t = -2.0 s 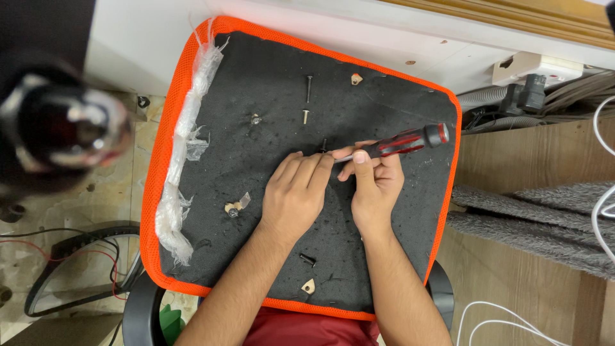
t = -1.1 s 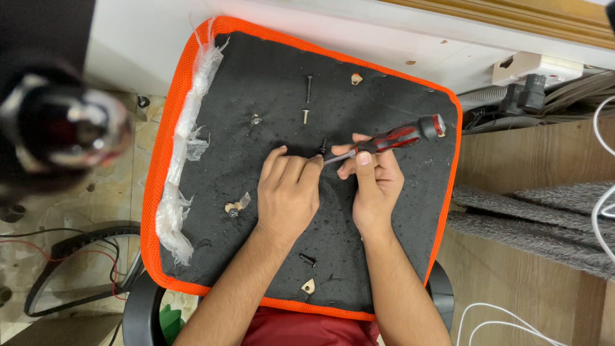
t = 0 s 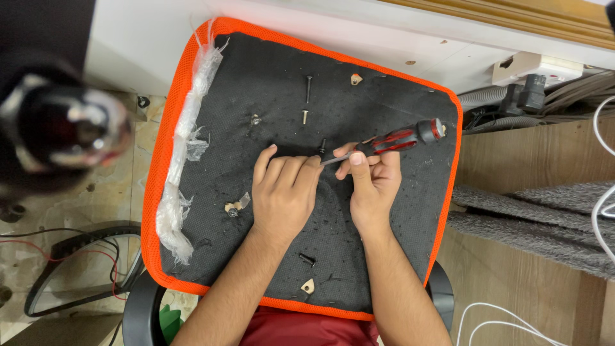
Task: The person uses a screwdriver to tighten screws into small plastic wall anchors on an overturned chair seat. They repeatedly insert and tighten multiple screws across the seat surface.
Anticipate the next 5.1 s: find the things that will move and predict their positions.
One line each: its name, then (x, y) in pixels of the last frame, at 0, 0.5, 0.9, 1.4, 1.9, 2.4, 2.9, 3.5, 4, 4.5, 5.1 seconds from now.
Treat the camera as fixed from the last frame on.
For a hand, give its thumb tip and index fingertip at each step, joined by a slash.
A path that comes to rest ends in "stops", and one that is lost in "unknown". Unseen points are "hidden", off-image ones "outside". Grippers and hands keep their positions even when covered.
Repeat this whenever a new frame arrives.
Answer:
red and black screwdriver: (386, 143) (385, 143) (386, 145) (384, 140) (380, 134) (381, 141) (380, 144) (378, 144) (377, 152) (377, 149) (392, 134)
left hand: (321, 165)/(316, 158) (317, 167)/(314, 155) (313, 165)/(312, 160) stops
right hand: (356, 152)/(360, 143) (358, 151)/(361, 143) (370, 154)/(358, 133) (365, 154)/(357, 132) (349, 153)/(346, 136) (337, 155)/(337, 158) (331, 157)/(329, 155) (324, 157)/(327, 157) (321, 160)/(322, 159) (321, 160)/(323, 157) (337, 154)/(337, 154)

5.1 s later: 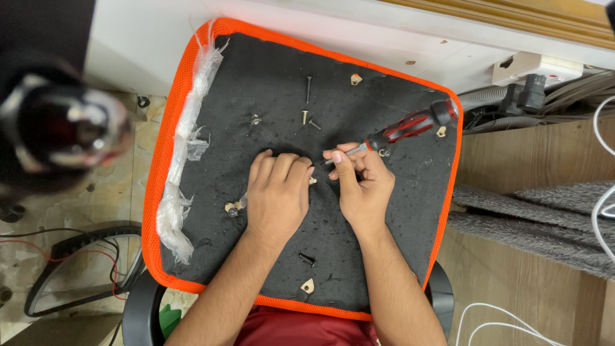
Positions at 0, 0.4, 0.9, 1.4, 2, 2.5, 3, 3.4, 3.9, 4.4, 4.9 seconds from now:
red and black screwdriver: (392, 134) (378, 115) (318, 134) (304, 155) (336, 138) (322, 140) (303, 153) (300, 156) (299, 156) (300, 153) (406, 160)
left hand: (312, 169)/(307, 161) (309, 170)/(304, 163) (307, 166)/(302, 165) (307, 168)/(300, 175) (307, 169)/(301, 171) (306, 169)/(300, 174) (305, 169)/(300, 177) (304, 170)/(298, 179) (304, 170)/(299, 180) (305, 170)/(298, 181) (307, 172)/(300, 174)
right hand: (338, 154)/(338, 153) (341, 156)/(338, 154) (339, 169)/(336, 170) (327, 185)/(331, 186) (344, 180)/(344, 181) (337, 178)/(340, 179) (324, 184)/(329, 187) (321, 188)/(327, 191) (322, 188)/(328, 192) (320, 188)/(327, 191) (368, 183)/(359, 179)

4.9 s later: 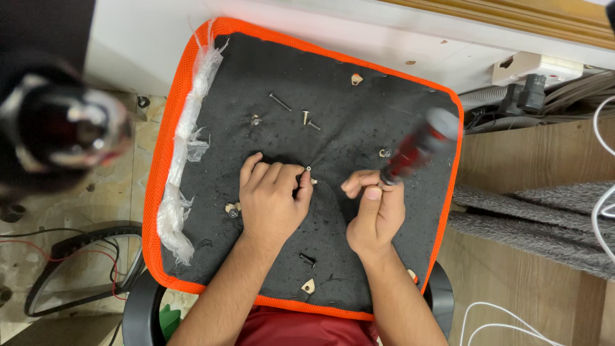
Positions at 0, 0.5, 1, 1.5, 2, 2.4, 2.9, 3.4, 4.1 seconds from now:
red and black screwdriver: (406, 160) (379, 169) (376, 164) (367, 163) (379, 133) (379, 144) (380, 150) (377, 156) (373, 161)
left hand: (306, 171)/(300, 174) (311, 172)/(306, 162) (312, 172)/(306, 163) (315, 172)/(307, 162) (313, 171)/(307, 164) (313, 174)/(307, 163) (312, 174)/(311, 157) (311, 174)/(313, 158) (313, 170)/(312, 163)
right hand: (368, 183)/(358, 179) (329, 166)/(320, 160) (327, 166)/(322, 159) (318, 164)/(320, 159) (352, 154)/(360, 124) (346, 155)/(355, 141) (343, 160)/(353, 145) (343, 162)/(350, 145) (331, 163)/(344, 153)

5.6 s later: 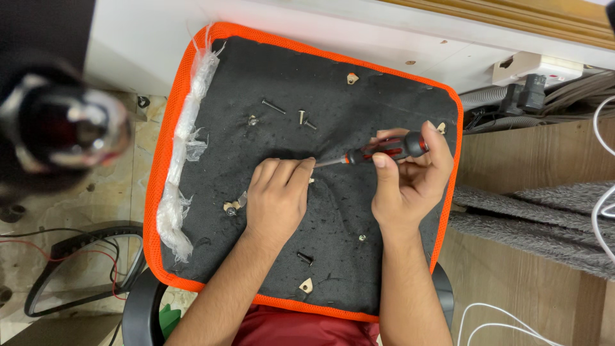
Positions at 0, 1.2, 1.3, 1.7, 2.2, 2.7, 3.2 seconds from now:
red and black screwdriver: (375, 153) (374, 148) (374, 148) (377, 143) (387, 151) (418, 153) (374, 154)
left hand: (309, 170)/(311, 159) (308, 169)/(308, 157) (308, 169)/(308, 157) (305, 171)/(304, 160) (295, 180)/(305, 161) (301, 177)/(308, 160) (296, 176)/(305, 160)
right hand: (376, 154)/(425, 129) (374, 150)/(428, 128) (372, 150)/(427, 130) (382, 150)/(436, 118) (371, 155)/(377, 137) (407, 147)/(414, 138) (361, 155)/(369, 142)

